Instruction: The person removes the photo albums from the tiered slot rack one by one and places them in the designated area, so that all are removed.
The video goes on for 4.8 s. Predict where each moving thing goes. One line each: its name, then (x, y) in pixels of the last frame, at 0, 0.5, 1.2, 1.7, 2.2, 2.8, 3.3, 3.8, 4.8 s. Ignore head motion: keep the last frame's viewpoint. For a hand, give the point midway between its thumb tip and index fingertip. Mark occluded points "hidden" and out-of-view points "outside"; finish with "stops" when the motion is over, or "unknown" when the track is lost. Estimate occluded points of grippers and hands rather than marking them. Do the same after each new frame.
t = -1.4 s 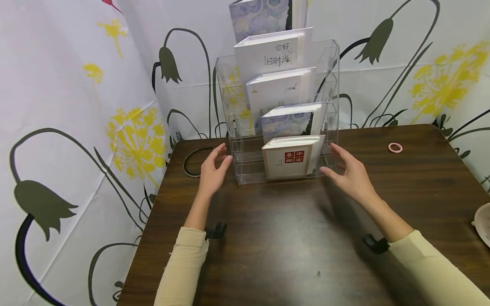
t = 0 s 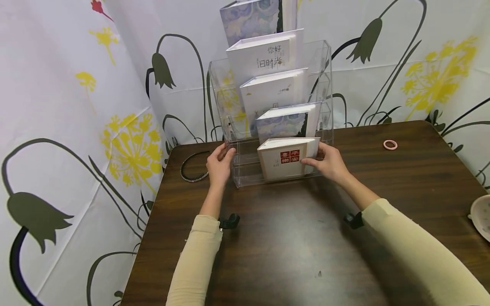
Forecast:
cream photo album with red characters: (287, 159) (288, 162) (327, 156) (375, 164) (386, 168) (373, 166) (373, 167) (373, 168) (371, 171)
right hand: (294, 156) (296, 157) (336, 159) (381, 173) (385, 180) (371, 177) (371, 182) (370, 192) (372, 198)

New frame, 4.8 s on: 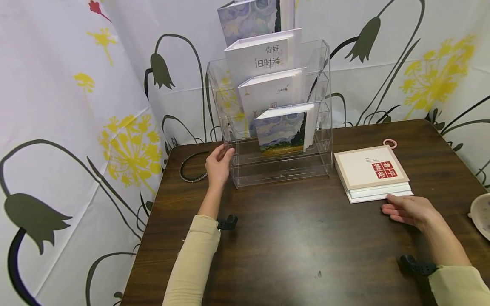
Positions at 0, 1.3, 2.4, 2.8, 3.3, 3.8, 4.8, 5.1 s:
photo album with landscape painting cover: (286, 131) (286, 131) (286, 132) (286, 132) (298, 121) (344, 144) (405, 215) (405, 219)
right hand: (372, 197) (303, 123) (294, 129) (295, 129) (305, 124) (349, 151) (411, 229) (411, 234)

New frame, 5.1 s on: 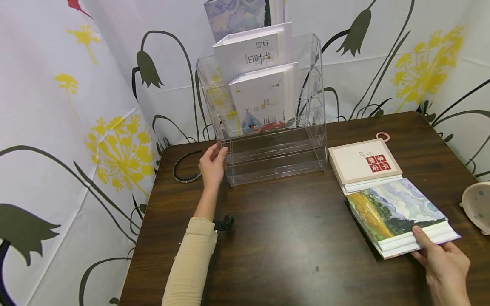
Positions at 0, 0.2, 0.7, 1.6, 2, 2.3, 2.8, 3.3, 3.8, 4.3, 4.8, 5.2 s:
photo album with landscape painting cover: (400, 214) (398, 218) (399, 220) (398, 221) (393, 224) stops
right hand: (405, 226) (405, 228) (410, 238) (413, 242) (415, 239) (411, 226) (335, 169) (292, 117) (281, 97) (277, 101) stops

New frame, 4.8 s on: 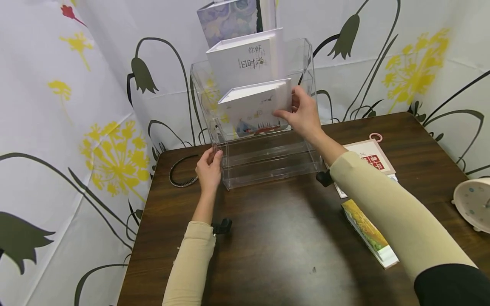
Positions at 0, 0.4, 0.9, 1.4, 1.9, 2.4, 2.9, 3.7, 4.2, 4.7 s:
photo album with landscape painting cover: (368, 230) (368, 230) (368, 230) (368, 230) (368, 230) (368, 230) (398, 213) (388, 213) stops
white photo album with tent illustration: (258, 109) (255, 104) (296, 136) (311, 202) (312, 209) stops
right hand: (269, 106) (270, 106) (305, 136) (317, 192) (316, 197) (319, 194) (319, 195) (318, 197) (316, 198) (312, 177)

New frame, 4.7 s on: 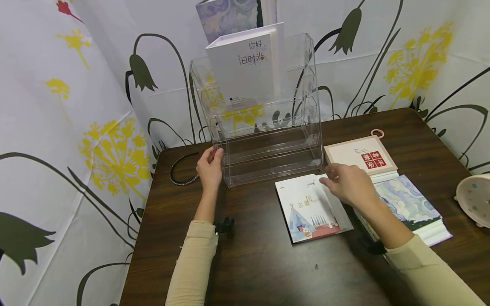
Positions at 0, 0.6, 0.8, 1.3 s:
right hand: (313, 175) (284, 100) (277, 82) (265, 69)

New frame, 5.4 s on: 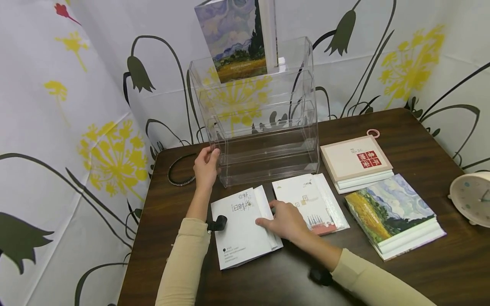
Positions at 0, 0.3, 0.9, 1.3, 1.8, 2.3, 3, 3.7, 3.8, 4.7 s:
left hand: (209, 149) (208, 148) (209, 149) (208, 149) (208, 149) (208, 149) (209, 149) (208, 149) (207, 148) (193, 63)
right hand: (252, 214) (254, 216) (257, 217) (257, 216) (269, 183) (304, 134) (298, 133) stops

